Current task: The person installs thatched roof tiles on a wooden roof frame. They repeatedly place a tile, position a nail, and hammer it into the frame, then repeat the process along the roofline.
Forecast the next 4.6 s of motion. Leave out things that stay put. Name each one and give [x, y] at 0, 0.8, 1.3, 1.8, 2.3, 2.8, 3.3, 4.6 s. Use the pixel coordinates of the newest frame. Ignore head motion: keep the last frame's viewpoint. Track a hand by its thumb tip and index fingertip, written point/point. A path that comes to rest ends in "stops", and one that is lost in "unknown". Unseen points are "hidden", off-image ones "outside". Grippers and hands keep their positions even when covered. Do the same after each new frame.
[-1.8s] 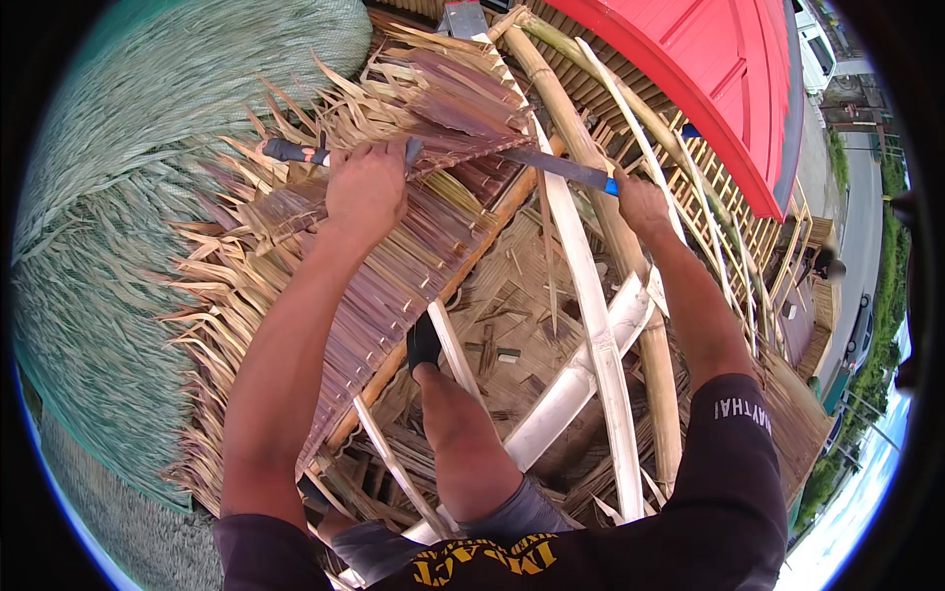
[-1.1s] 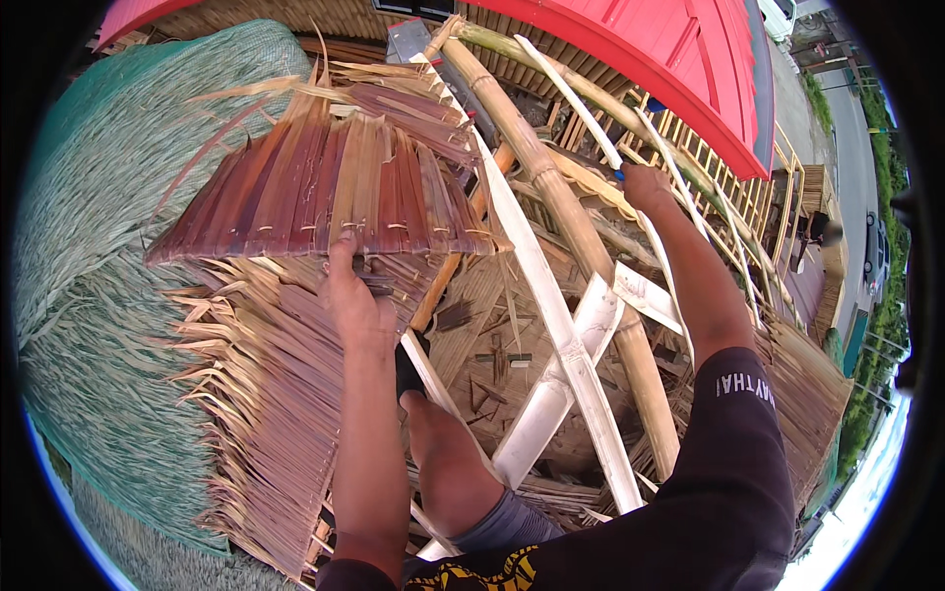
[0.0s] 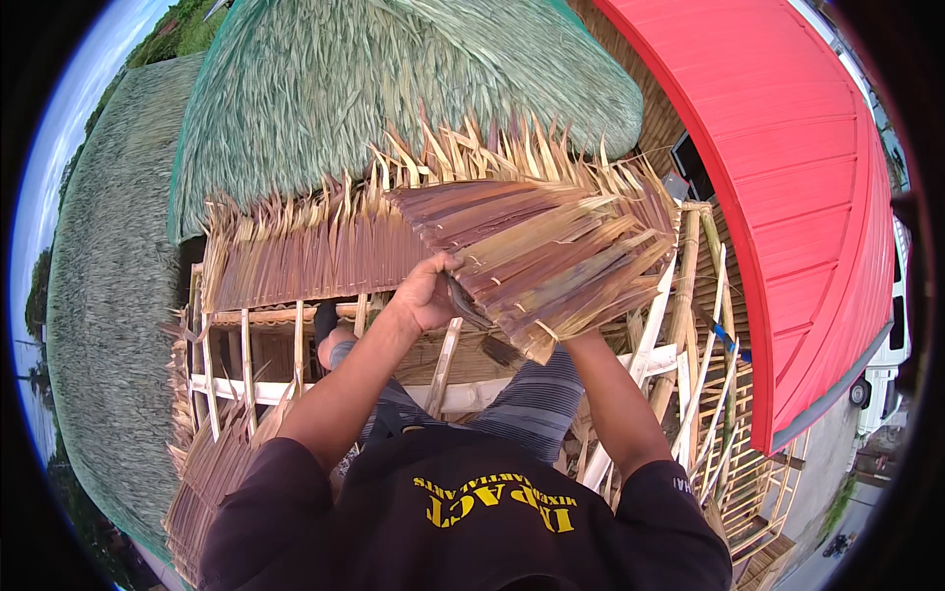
claw hammer: [464, 301] [397, 338] [408, 345] [434, 326] [640, 275] [689, 284] [675, 292] [697, 273]
short palm thatch panel: [539, 259] [274, 339] [309, 360] [324, 331] [545, 216] [620, 221] [612, 241] [623, 244]
left hand: [459, 259]/[476, 254] [336, 391]/[344, 381] [355, 460]/[358, 444] [342, 456]/[342, 452] [482, 263]/[482, 262] [585, 249]/[582, 248] [583, 282]/[581, 283] [660, 279]/[661, 273]
right hand: [517, 286]/[527, 253] [370, 311]/[369, 307] [381, 325]/[381, 321] [412, 311]/[411, 307] [628, 254]/[629, 250] [686, 268]/[692, 270] [664, 280]/[679, 287] [684, 283]/[690, 282]

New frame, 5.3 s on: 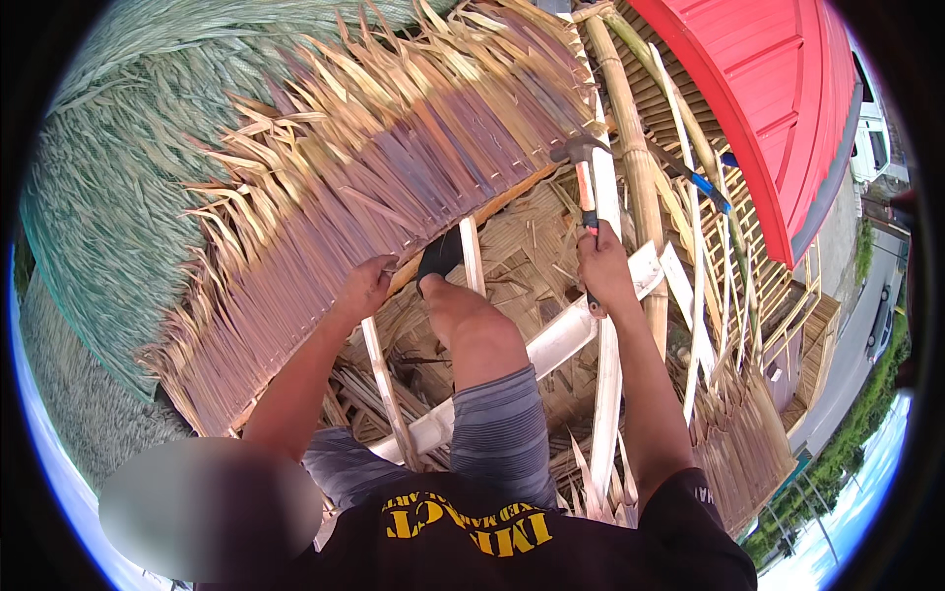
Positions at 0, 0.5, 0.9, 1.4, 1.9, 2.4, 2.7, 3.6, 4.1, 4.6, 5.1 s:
claw hammer: [586, 192] [317, 419] [323, 489] [456, 264] [507, 220] [504, 229] [519, 229] [314, 385] [289, 557] [283, 556] outside
long palm thatch panel: [349, 587] [349, 587] [349, 587] [349, 587] [349, 587] [349, 587] [349, 587] [349, 587] [349, 587] [326, 586] outside
left hand: [384, 277]/[392, 260] [373, 559]/[375, 554] [377, 546]/[377, 541] [393, 291]/[389, 278] [471, 214]/[468, 205] [471, 217]/[465, 206] [459, 226]/[458, 200] [290, 420]/[279, 402] [337, 588]/[331, 590] outside [218, 554]/[218, 550]
right hand: [584, 235]/[583, 235] [353, 457]/[366, 437] [360, 512]/[366, 493] [475, 319]/[495, 304] [520, 256]/[526, 253] [519, 250]/[525, 248] [512, 243]/[520, 239] [335, 402]/[325, 384] [302, 562]/[298, 553] [280, 552]/[277, 547] outside

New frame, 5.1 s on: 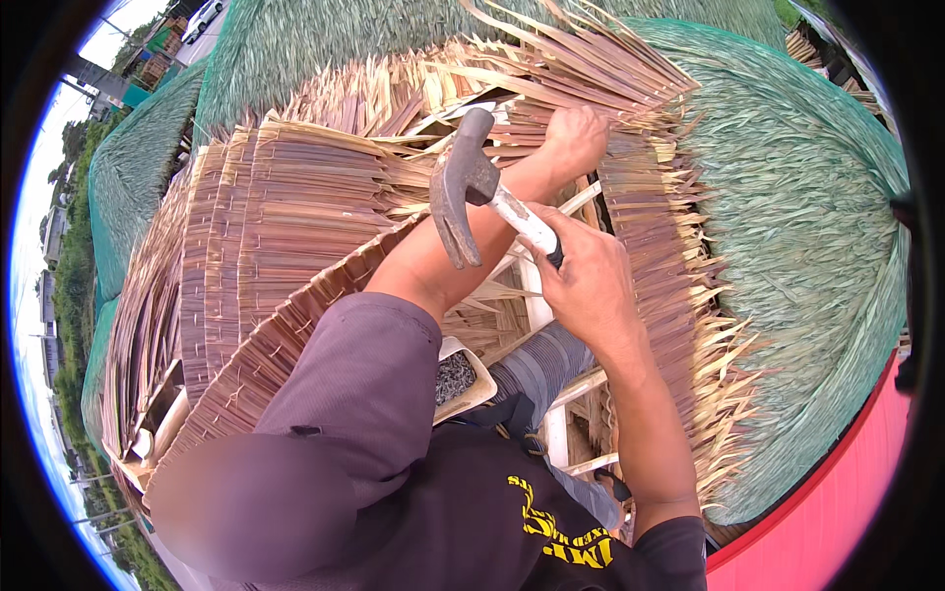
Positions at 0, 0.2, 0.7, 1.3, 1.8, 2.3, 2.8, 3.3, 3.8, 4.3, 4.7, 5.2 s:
claw hammer: [511, 211] [496, 216] [572, 243] [716, 388] [618, 402] [618, 366] [627, 318] [622, 315] [631, 292] [612, 289] [633, 298] [669, 292]
long palm thatch panel: [332, 295] [358, 342] [410, 285] [706, 296] [628, 313] stops
small metal nail: hidden hidden hidden hidden hidden hidden hidden hidden hidden hidden [569, 298] [634, 298]
left hand: [596, 133]/[592, 127] [558, 289]/[561, 260] [493, 253]/[467, 233] [699, 277]/[718, 276] [603, 261]/[594, 255] [599, 263]/[598, 256] [603, 263]/[603, 252] [605, 263]/[602, 258] [442, 361]/[443, 365] [451, 379]/[453, 369] [565, 307]/[556, 306] [631, 295]/[628, 298]
right hand: [539, 249]/[529, 205] [514, 240]/[515, 209] [605, 265]/[594, 235] [714, 407]/[733, 381] [615, 420]/[628, 402] [610, 372]/[616, 370] [619, 328]/[621, 329] [616, 324]/[615, 327] [626, 303]/[625, 304] [602, 308]/[602, 306] [620, 317]/[618, 309] [638, 301]/[636, 305]

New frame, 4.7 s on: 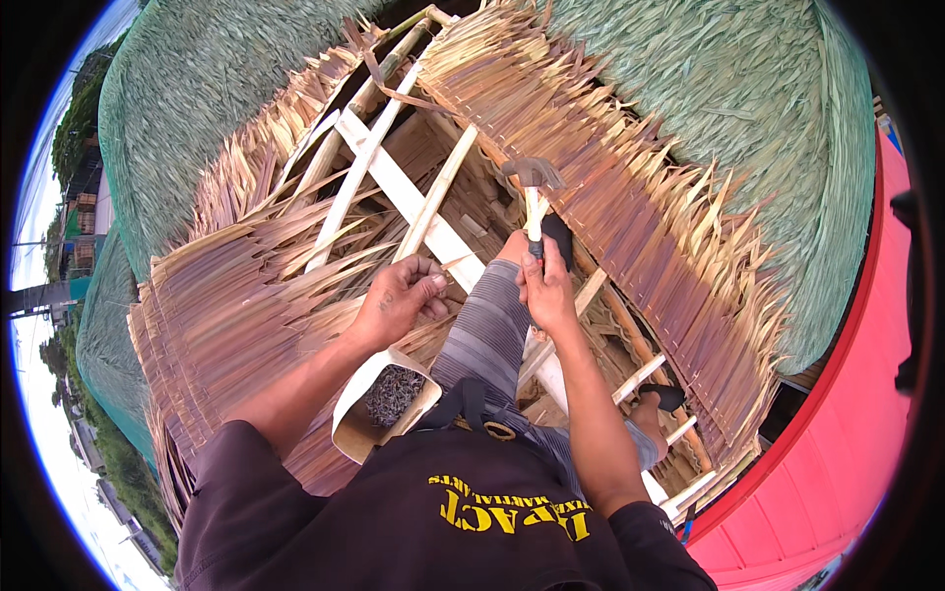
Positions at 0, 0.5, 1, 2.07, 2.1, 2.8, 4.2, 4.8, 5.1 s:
claw hammer: [533, 219] [582, 186] [578, 219] [595, 226] [597, 229] [564, 221] [496, 123] [506, 134] [490, 126]
small metal nail: [447, 266] [542, 216] [547, 190] hidden hidden hidden hidden hidden hidden
left hand: [445, 279]/[442, 281] [536, 216]/[537, 220] [543, 192]/[546, 186] [530, 186]/[525, 187] [529, 187]/[525, 188] [531, 188]/[527, 191] [475, 130]/[474, 128] [465, 116]/[462, 115] [467, 114]/[463, 112]
right hand: [527, 248]/[527, 239] [548, 217]/[549, 221] [568, 239]/[572, 241] [571, 233]/[575, 239] [573, 227]/[576, 233] [572, 232]/[578, 235] [496, 144]/[502, 147] [509, 152]/[516, 154] [498, 131]/[503, 134]

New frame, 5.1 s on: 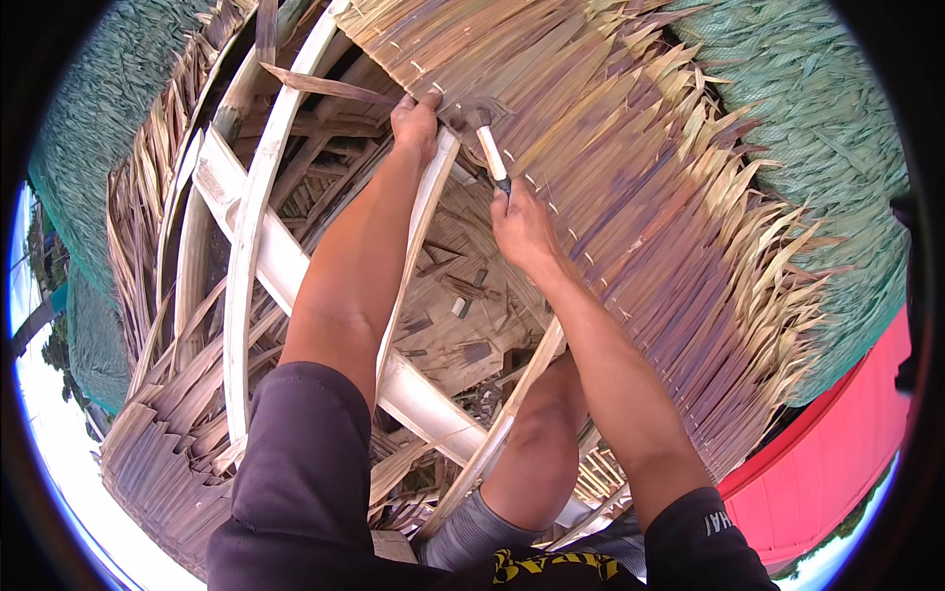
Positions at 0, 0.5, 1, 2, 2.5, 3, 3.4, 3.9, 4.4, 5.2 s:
claw hammer: [490, 151] [589, 218] [456, 518] outside [475, 390] [448, 58] [365, 9] [366, 21] [390, 14] [358, 12]
small metal nail: hidden hidden hidden outside [397, 432] [338, 5] [342, 10] [343, 10] hidden hidden
left hand: [440, 83]/[434, 76] [436, 172]/[422, 159] [394, 577]/[395, 561] outside [391, 444]/[391, 425] [341, 6]/[337, 0] [346, 14]/[341, 12] [346, 19]/[339, 17] [356, 22]/[338, 14] [366, 30]/[324, 13]
right hand: [507, 167]/[518, 167] [583, 276]/[590, 279] [474, 546]/[485, 518] outside [438, 454]/[448, 458] [452, 105]/[465, 111] [364, 49]/[383, 46] [373, 57]/[389, 54] [389, 52]/[404, 53] [368, 50]/[387, 43]

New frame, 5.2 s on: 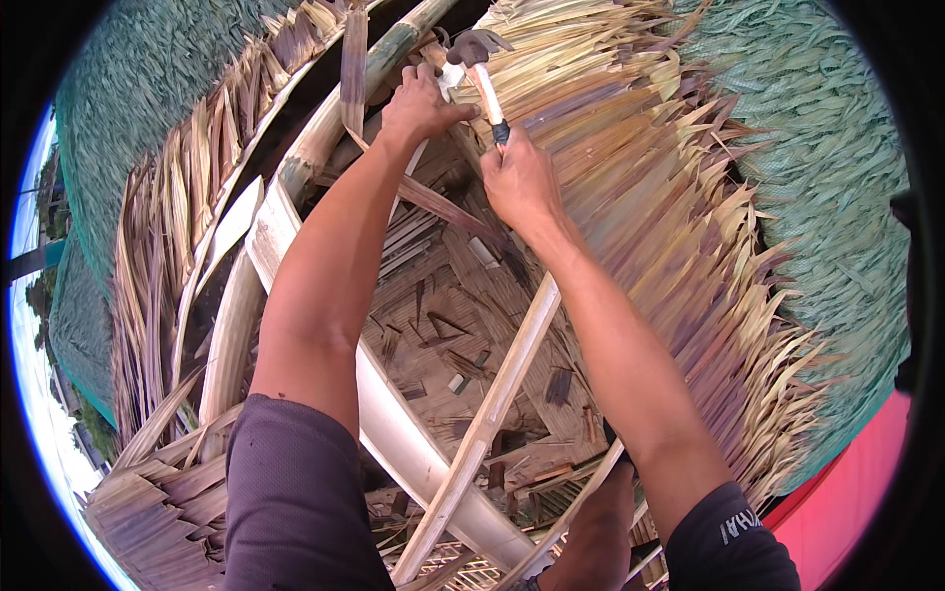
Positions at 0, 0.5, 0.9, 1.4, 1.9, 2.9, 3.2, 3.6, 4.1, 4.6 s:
claw hammer: [487, 98] [496, 110] [646, 344] [653, 451] [701, 582] [687, 521] [675, 505] [699, 539] [683, 544] [665, 516]
small metal nail: hidden hidden hidden hidden [670, 590] [655, 468] [654, 466] hidden hidden hidden
left hand: [475, 114]/[426, 74] [473, 129]/[420, 74] [481, 435]/[477, 382] [470, 409]/[468, 361] [664, 590]/[676, 583] [654, 470]/[658, 464] [653, 465]/[658, 457] [641, 437]/[638, 424] [642, 440]/[639, 429] [642, 452]/[639, 442]
right hand: [491, 151]/[509, 146] [503, 159]/[516, 157] [620, 389]/[622, 395] [614, 497]/[617, 495] [680, 590]/[675, 590] [664, 550]/[667, 541] [655, 532]/[654, 530] [671, 570]/[676, 562] [679, 541]/[679, 536] [652, 538]/[646, 538]

